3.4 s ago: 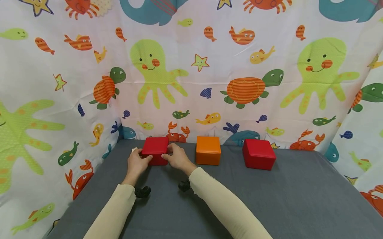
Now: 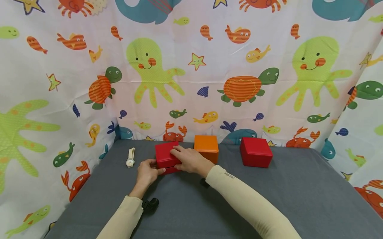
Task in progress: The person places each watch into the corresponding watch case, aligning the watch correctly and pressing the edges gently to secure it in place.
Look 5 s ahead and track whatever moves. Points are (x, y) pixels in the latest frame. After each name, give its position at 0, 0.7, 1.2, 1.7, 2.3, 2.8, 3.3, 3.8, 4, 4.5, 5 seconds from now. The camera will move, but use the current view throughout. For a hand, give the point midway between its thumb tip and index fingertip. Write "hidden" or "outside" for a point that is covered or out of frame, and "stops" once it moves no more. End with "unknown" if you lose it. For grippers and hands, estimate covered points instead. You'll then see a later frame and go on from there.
left hand: (163, 165) (163, 164) (162, 165) (162, 165) (163, 164) (162, 164) (162, 163) (152, 159) (146, 158) (135, 158) (134, 161)
right hand: (175, 160) (177, 162) (175, 157) (172, 145) (173, 132) (173, 130) (178, 133) (177, 147) (174, 151) (171, 156) (171, 157)

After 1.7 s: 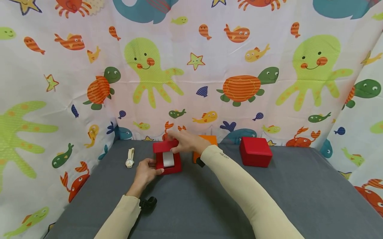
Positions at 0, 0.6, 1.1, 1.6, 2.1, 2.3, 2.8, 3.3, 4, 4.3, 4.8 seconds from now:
left hand: (161, 165) (162, 164) (162, 164) (161, 163) (151, 160) (146, 159) (134, 159) (133, 161) (135, 162) (136, 161) (136, 156)
right hand: (171, 145) (173, 133) (172, 130) (178, 133) (176, 147) (173, 152) (170, 156) stops

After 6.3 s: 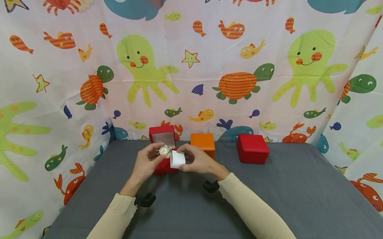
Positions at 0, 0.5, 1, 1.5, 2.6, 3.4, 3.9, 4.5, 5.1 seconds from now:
cream-strapped wristwatch: (164, 151) (173, 154) (176, 156) (176, 157) (180, 161) (180, 160) (180, 163) stops
white watch cushion: (178, 159) (184, 158) (185, 157) (185, 157) (185, 158) (184, 157) (184, 159) (185, 160) (183, 161)
left hand: (167, 150) (176, 152) (180, 154) (183, 157) (183, 158) (180, 156) (180, 158) (181, 159) (183, 162)
right hand: (180, 159) (186, 158) (187, 156) (188, 156) (187, 158) (188, 156) (188, 158) (187, 159) (186, 162)

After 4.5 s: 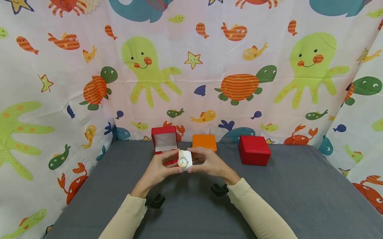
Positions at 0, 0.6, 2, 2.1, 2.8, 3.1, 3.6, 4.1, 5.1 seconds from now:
cream-strapped wristwatch: (183, 163) (182, 164) (183, 163) (183, 163) (181, 163) (181, 165) (179, 163) (178, 162) (170, 157)
white watch cushion: (186, 159) (184, 161) (183, 161) (183, 161) (181, 162) (181, 163) (179, 163) (179, 163) (171, 158)
left hand: (182, 159) (184, 161) (184, 161) (184, 161) (185, 163) (186, 165) (183, 162) (182, 160) (171, 157)
right hand: (189, 159) (188, 161) (187, 160) (187, 161) (186, 161) (185, 162) (183, 163) (183, 162) (174, 157)

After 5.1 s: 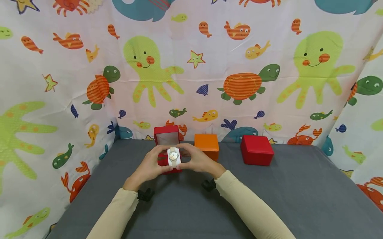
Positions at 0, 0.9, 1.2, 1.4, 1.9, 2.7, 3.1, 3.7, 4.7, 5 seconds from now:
red watch box: (168, 150) (168, 150) (168, 150) (168, 150) (168, 150) (166, 154) (167, 154) (167, 158) stops
left hand: (174, 157) (168, 156) (169, 156) (168, 157) (168, 158) (162, 160) stops
right hand: (177, 157) (170, 156) (171, 156) (171, 156) (171, 157) (174, 130) (174, 134) (176, 151) (178, 163) (180, 158)

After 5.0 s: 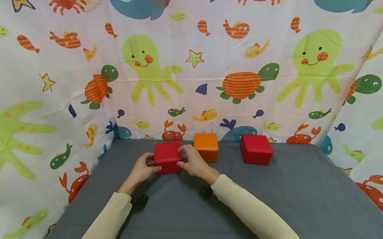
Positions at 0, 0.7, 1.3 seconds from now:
red watch box: (168, 157) (164, 153) (162, 148)
left hand: (161, 160) (156, 153) (153, 147)
right hand: (179, 157) (176, 152) (173, 148)

